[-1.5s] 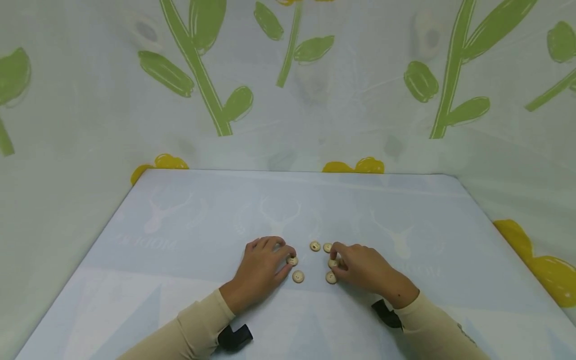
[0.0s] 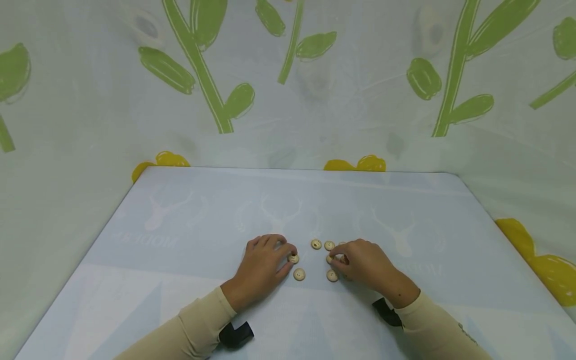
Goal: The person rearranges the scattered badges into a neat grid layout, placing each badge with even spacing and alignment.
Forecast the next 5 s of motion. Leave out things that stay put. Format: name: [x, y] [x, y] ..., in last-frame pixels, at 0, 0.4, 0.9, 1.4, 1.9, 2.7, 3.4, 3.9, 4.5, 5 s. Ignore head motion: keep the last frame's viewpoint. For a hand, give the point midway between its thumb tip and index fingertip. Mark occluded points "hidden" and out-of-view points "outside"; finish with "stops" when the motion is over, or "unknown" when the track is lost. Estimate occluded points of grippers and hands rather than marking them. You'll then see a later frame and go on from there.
round wooden badge: [299, 274] [299, 274] [299, 274] [299, 274] [299, 274] [299, 274] [298, 276] [301, 279] [307, 285] [312, 288]
right hand: [328, 263] [329, 263] [327, 262] [324, 267] [314, 277] [306, 286] [303, 286] [306, 287] [306, 291] [309, 291]

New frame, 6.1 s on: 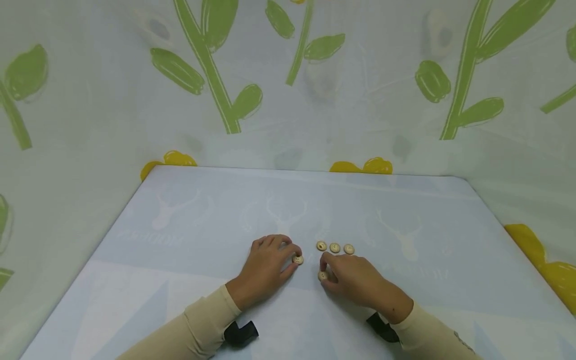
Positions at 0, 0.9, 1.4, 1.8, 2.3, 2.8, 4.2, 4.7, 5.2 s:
round wooden badge: [298, 260] [299, 259] [298, 260] [299, 260] [299, 260] [298, 259] [299, 262] [316, 260] [322, 261]
left hand: [298, 263] [299, 262] [298, 262] [299, 262] [299, 262] [299, 262] [300, 265] [315, 262] [322, 262]
right hand: [320, 280] [319, 280] [319, 280] [319, 280] [321, 274] [335, 266] stops

